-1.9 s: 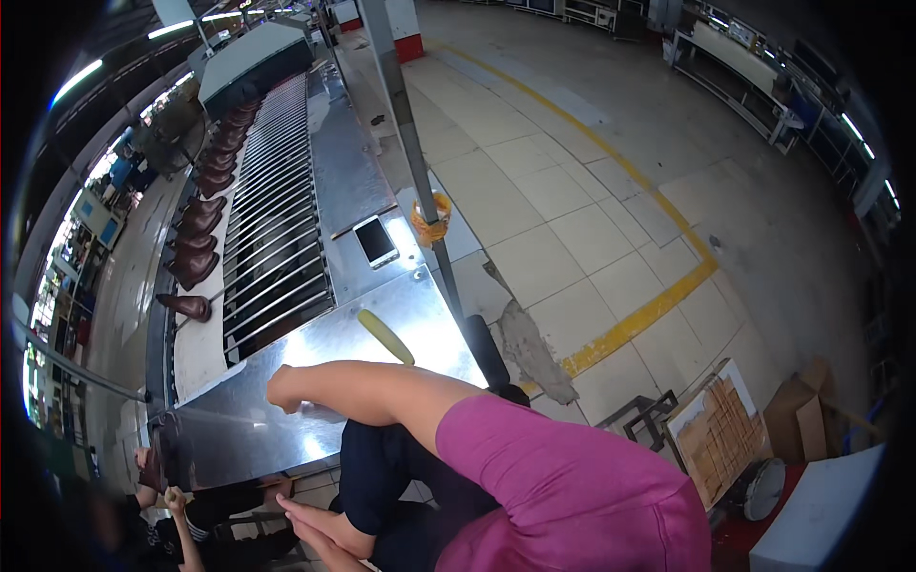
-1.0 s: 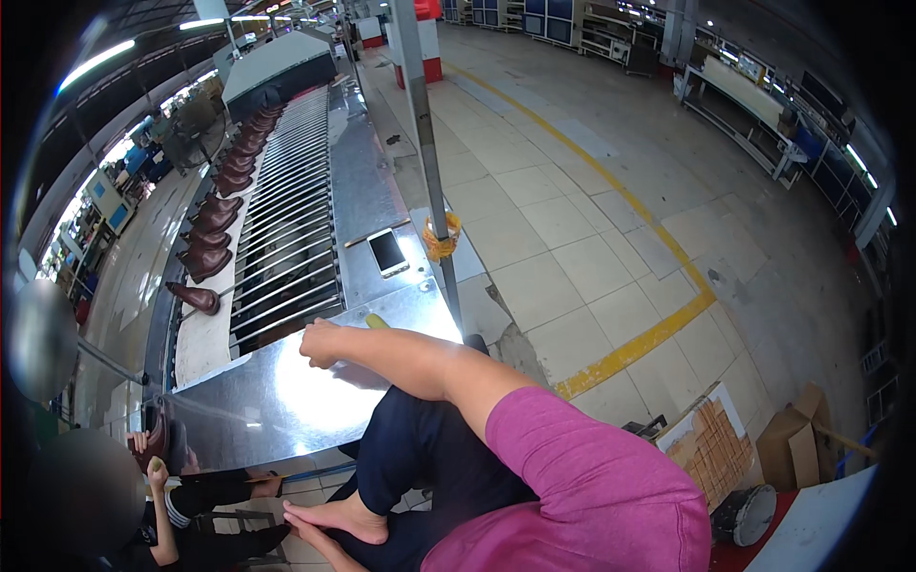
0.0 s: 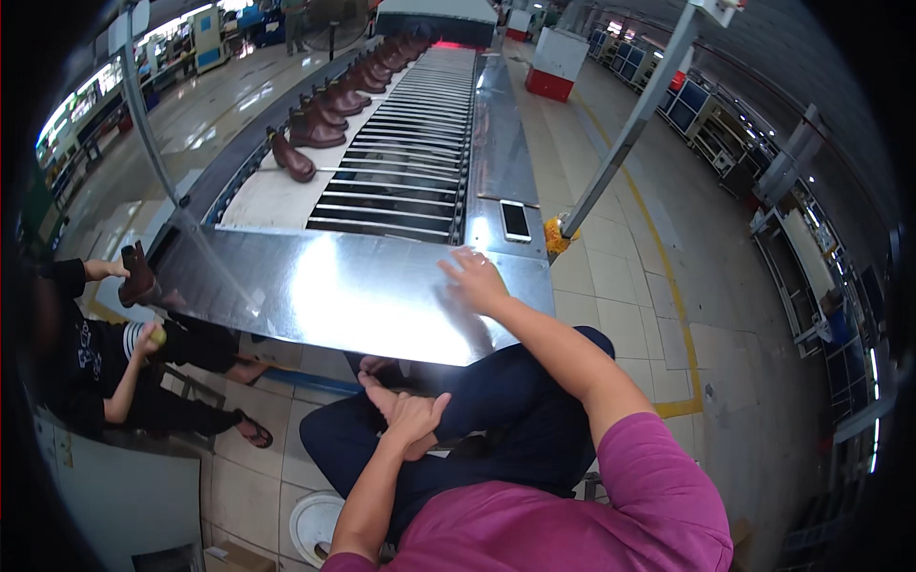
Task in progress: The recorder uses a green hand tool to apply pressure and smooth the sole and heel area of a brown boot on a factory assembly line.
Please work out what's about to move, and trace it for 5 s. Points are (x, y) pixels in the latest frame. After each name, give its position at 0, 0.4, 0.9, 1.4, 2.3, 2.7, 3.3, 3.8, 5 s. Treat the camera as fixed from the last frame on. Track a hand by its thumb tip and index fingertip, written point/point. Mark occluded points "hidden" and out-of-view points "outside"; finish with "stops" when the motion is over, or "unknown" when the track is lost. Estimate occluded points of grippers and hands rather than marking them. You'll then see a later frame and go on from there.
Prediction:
green hand tool: (497, 280) (497, 280) (497, 280) (497, 280) (497, 280) (487, 281) (479, 286) (381, 237) (374, 246)
left hand: (447, 396)/(433, 408) (484, 414)/(471, 419) (481, 414)/(467, 432) (487, 414)/(475, 424) (497, 432)/(487, 439) (489, 431)/(484, 442) (380, 366)/(388, 365) (317, 256)/(325, 261) (299, 176)/(267, 177)
right hand: (451, 289)/(440, 263) (501, 301)/(501, 277) (499, 303)/(501, 277) (498, 296)/(498, 272) (506, 301)/(505, 278) (491, 299)/(492, 275) (491, 308)/(485, 278) (367, 246)/(368, 252) (360, 261)/(362, 259)

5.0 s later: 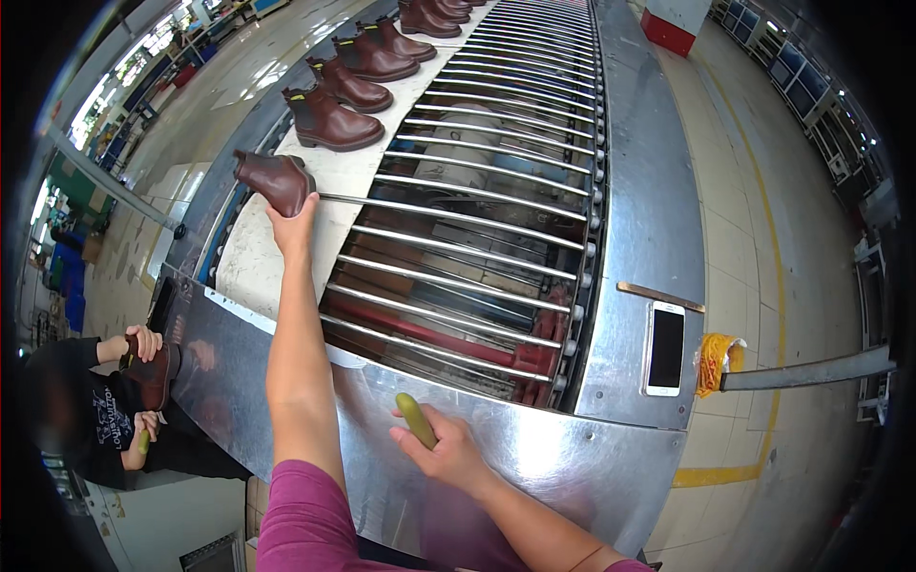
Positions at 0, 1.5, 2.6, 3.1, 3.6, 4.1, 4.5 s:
green hand tool: (418, 423) (595, 553) outside outside outside outside outside
brown leather boot: (279, 182) (456, 569) outside outside outside outside outside
left hand: (319, 194)/(274, 195) (467, 523)/(457, 498) (470, 527)/(455, 506) (473, 533)/(450, 507) (463, 535)/(446, 507) stops
right hand: (396, 433)/(402, 416) (603, 504)/(592, 485) (530, 488)/(512, 501) outside outside outside/(563, 548) outside/(545, 548)

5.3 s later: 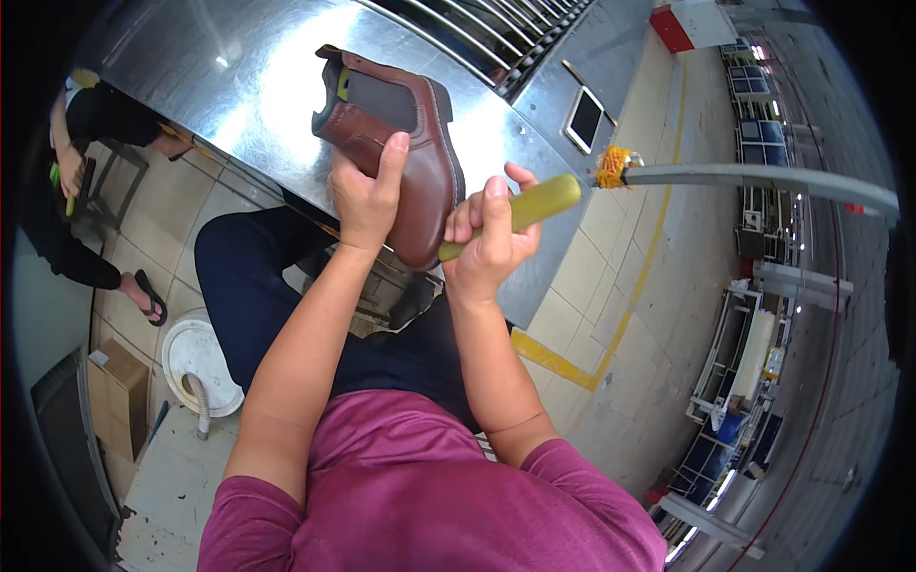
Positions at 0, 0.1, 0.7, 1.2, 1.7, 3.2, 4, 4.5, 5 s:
green hand tool: (512, 216) (508, 225) (463, 254) (445, 192) (436, 185) (433, 164) (462, 203) (466, 195) (456, 196)
brown leather boot: (399, 150) (401, 148) (313, 262) (308, 268) (322, 281) (322, 278) (313, 272) (316, 273) (331, 283)
left hand: (405, 137)/(378, 122) (398, 136)/(379, 122) (303, 293)/(302, 229) (307, 296)/(285, 238) (310, 297)/(299, 253) (306, 288)/(294, 254) (313, 294)/(291, 246) (309, 296)/(298, 247) (307, 279)/(305, 254)
right hand: (500, 182)/(508, 168) (499, 192)/(500, 179) (451, 233)/(440, 211) (440, 158)/(417, 167) (431, 148)/(419, 161) (400, 151)/(386, 157) (454, 165)/(440, 178) (477, 150)/(451, 172) (468, 165)/(447, 180)

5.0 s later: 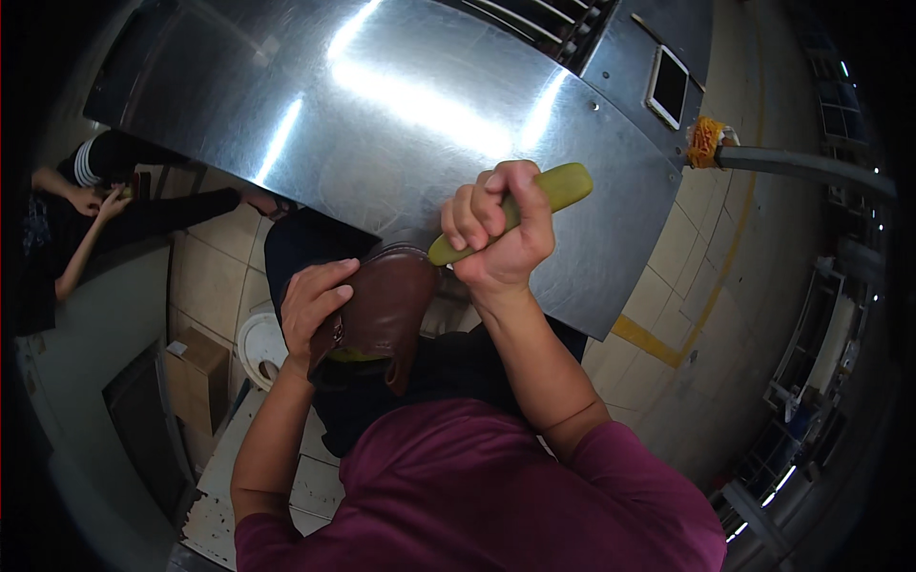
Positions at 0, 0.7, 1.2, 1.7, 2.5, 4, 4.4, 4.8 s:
green hand tool: (512, 212) (590, 234) (604, 227) (588, 201) (509, 122) (540, 200) (539, 222) (549, 213)
brown leather boot: (379, 312) (408, 295) (431, 257) (423, 247) (411, 233) (404, 309) (414, 318) (399, 297)
left hand: (355, 307)/(347, 287) (387, 303)/(407, 273) (393, 268)/(434, 223) (407, 275)/(440, 232) (413, 275)/(444, 235) (399, 326)/(366, 287) (396, 325)/(380, 298) (404, 325)/(373, 281)
right hand: (524, 170)/(499, 192) (586, 195)/(547, 199) (611, 189)/(574, 203) (566, 169)/(553, 182) (458, 103)/(471, 116) (560, 147)/(514, 173) (531, 177)/(507, 197) (554, 163)/(522, 191)

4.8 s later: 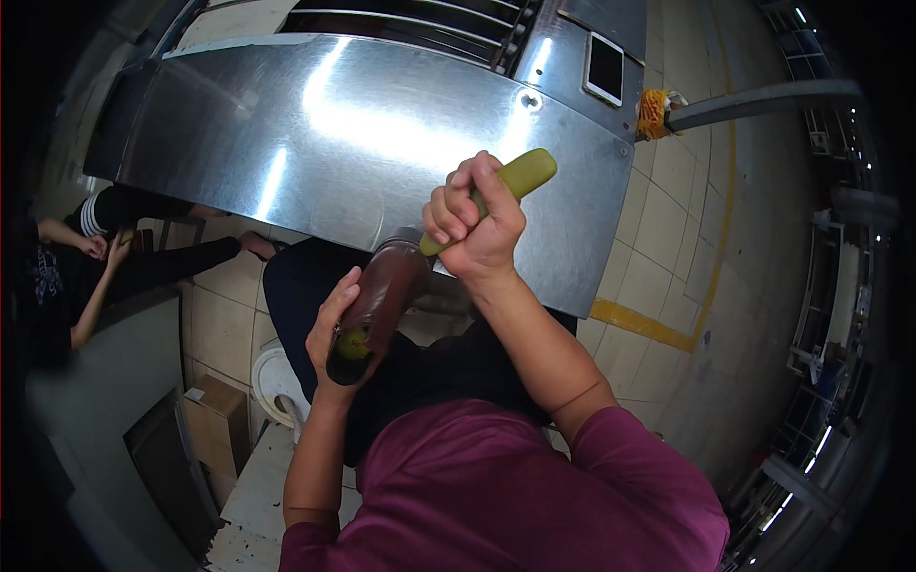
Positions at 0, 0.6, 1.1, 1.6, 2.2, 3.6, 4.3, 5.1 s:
green hand tool: (491, 199) (491, 128) (499, 97) (495, 89) (499, 100) (507, 98) stops
brown leather boot: (381, 300) (356, 280) (385, 166) (366, 171) (335, 206) (335, 217) (331, 234) (330, 222)
left hand: (391, 328)/(354, 287) (368, 259)/(333, 226) (392, 121)/(338, 97) (289, 74)/(340, 76) (216, 200)/(255, 157) (217, 193)/(263, 163) (222, 208)/(261, 184) (219, 198)/(257, 169)
right hand: (487, 155)/(464, 184) (468, 99)/(463, 123) (478, 76)/(471, 87) (466, 76)/(461, 88) (477, 77)/(472, 86) stops

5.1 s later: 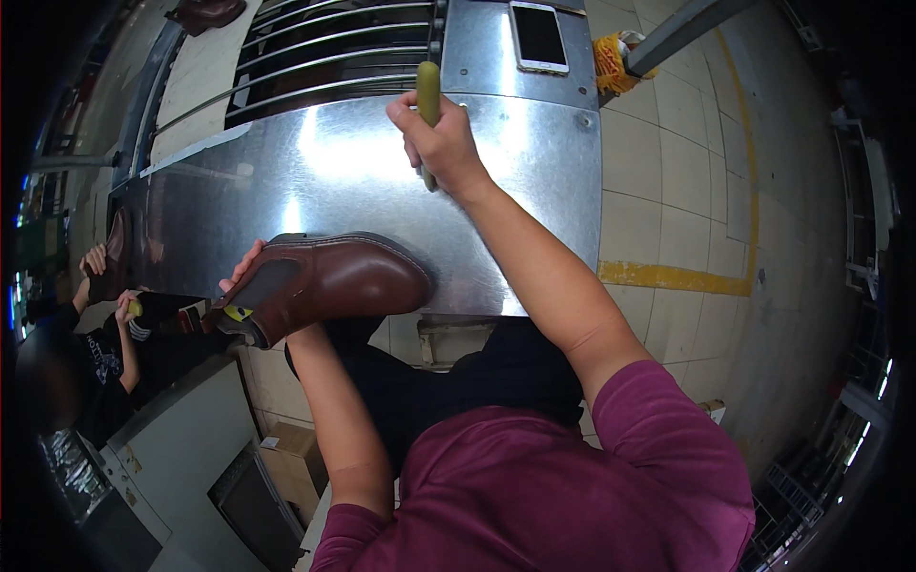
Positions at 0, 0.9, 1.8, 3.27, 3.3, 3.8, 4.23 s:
green hand tool: (428, 117) (425, 121) (439, 123) (445, 105) (444, 106) (422, 117) (453, 132)
brown leather boot: (323, 283) (317, 291) (338, 260) outside outside outside hidden
left hand: (223, 293)/(244, 261) (231, 300)/(249, 276) (251, 277)/(260, 228) outside outside outside outside
right hand: (388, 111)/(393, 115) (395, 112)/(398, 118) (406, 106)/(410, 109) (412, 83)/(416, 96) (412, 83)/(416, 97) (403, 91)/(408, 104) (427, 101)/(416, 93)

